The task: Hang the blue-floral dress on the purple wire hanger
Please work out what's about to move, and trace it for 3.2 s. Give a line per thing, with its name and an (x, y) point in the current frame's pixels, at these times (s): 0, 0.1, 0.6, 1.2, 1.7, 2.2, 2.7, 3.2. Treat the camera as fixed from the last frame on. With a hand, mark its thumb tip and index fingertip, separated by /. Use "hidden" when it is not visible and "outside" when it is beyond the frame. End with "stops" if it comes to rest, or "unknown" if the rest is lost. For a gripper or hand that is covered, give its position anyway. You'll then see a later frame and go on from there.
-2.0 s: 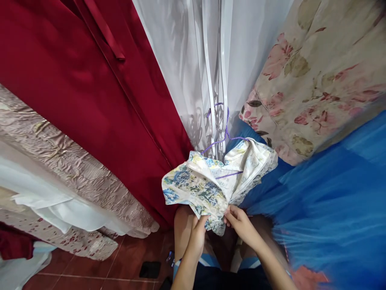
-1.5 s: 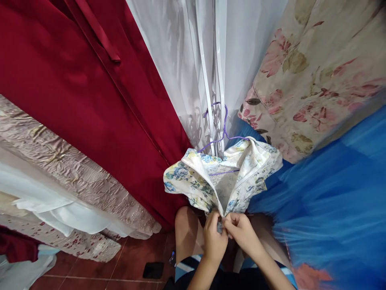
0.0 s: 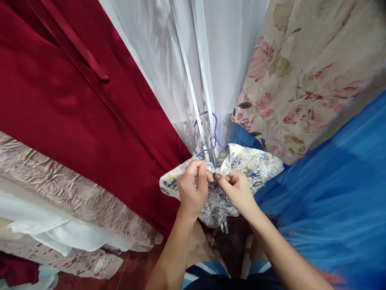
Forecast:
blue-floral white dress: (220, 184) (220, 184) (222, 191) (253, 188) (241, 240) (248, 232) (210, 201) (212, 195)
purple wire hanger: (215, 147) (215, 147) (215, 147) (215, 147) (215, 147) (215, 147) (215, 147) (221, 153)
left hand: (204, 166)/(208, 171) (193, 164)/(198, 167) (165, 178)/(166, 181) (241, 215)/(246, 225) (227, 220)/(239, 225) (206, 245)/(199, 245) (162, 169)/(170, 165) (183, 167)/(190, 158)
right hand: (217, 176)/(221, 186) (218, 184)/(224, 192) (223, 217)/(231, 224) (250, 206)/(251, 211) (248, 270)/(235, 244) (255, 200)/(265, 197) (234, 183)/(235, 165) (246, 195)/(243, 169)

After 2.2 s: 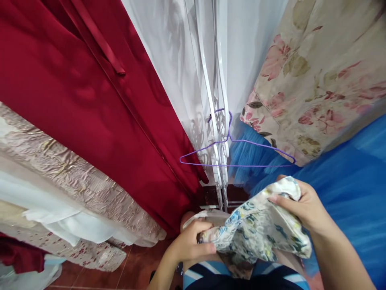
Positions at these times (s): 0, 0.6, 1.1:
blue-floral white dress: (259, 230) (218, 198) (221, 192)
left hand: (214, 241)/(207, 241) (171, 165)/(177, 161) (192, 164)/(200, 155)
right hand: (268, 198)/(277, 196) (245, 181)/(244, 163) (257, 193)/(254, 168)

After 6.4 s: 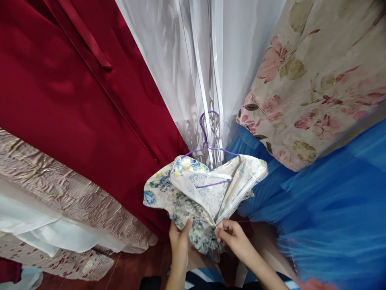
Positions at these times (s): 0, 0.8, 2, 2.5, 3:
blue-floral white dress: (204, 200) (211, 193) (230, 196) (241, 235) (250, 207)
left hand: (185, 217)/(174, 214) (216, 233)/(223, 230) (187, 180)/(188, 184) (249, 232)/(244, 207) (205, 218)/(206, 221)
right hand: (216, 228)/(220, 238) (209, 168)/(211, 177) (229, 219)/(236, 226) (238, 237)/(233, 235) (253, 153)/(255, 156)

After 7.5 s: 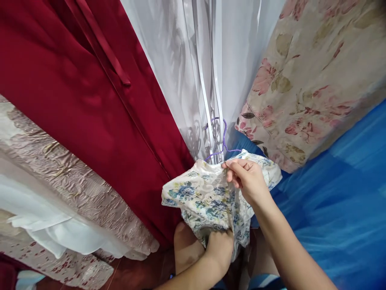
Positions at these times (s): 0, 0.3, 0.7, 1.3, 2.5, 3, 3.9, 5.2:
blue-floral white dress: (216, 197) (223, 198) (222, 191) (239, 196) (267, 225) (235, 203) (235, 193) (210, 220)
left hand: (229, 249)/(231, 240) (218, 185)/(219, 174) (212, 162)/(212, 166) (201, 186)/(202, 190) (223, 227)/(219, 229) (193, 207)/(192, 214) (190, 165)/(194, 163) unknown
right hand: (227, 163)/(224, 170) (228, 171)/(227, 179) (221, 174)/(224, 184) (225, 215)/(227, 212) (298, 187)/(297, 184) (261, 151)/(252, 155) (278, 161)/(275, 167) (233, 253)/(225, 254)

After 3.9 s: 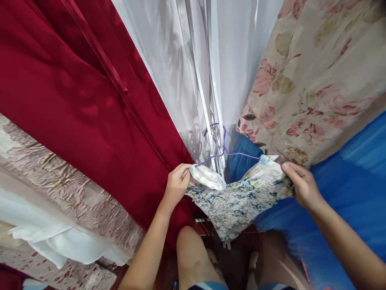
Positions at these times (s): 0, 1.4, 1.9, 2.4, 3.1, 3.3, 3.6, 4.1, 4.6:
blue-floral white dress: (238, 200) (212, 228) (203, 222) (207, 210) (216, 195) (211, 197) (217, 204) (224, 193) (221, 210)
purple wire hanger: (225, 158) hidden hidden (208, 161) stops
right hand: (282, 165)/(279, 171) (238, 266)/(230, 266) (216, 227)/(218, 234) (224, 228)/(231, 243) (224, 188)/(224, 200) (220, 169)/(218, 178) (222, 172)/(219, 181) (217, 190)/(225, 201) (235, 222)/(242, 231)

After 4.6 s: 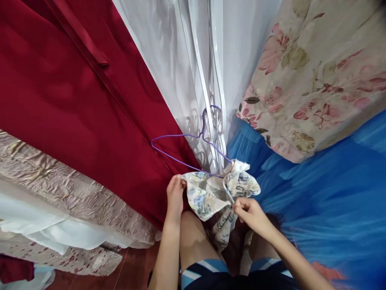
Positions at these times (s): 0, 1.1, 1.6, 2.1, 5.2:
blue-floral white dress: (220, 197) (266, 238) (234, 199) (238, 208) (214, 213)
left hand: (180, 175)/(182, 181) (241, 225)/(237, 222) (215, 212)/(222, 209) (195, 215)/(193, 214) unknown
right hand: (233, 208)/(241, 217) (288, 203)/(283, 211) (233, 138)/(232, 148) (241, 157)/(241, 159) (244, 255)/(229, 253)

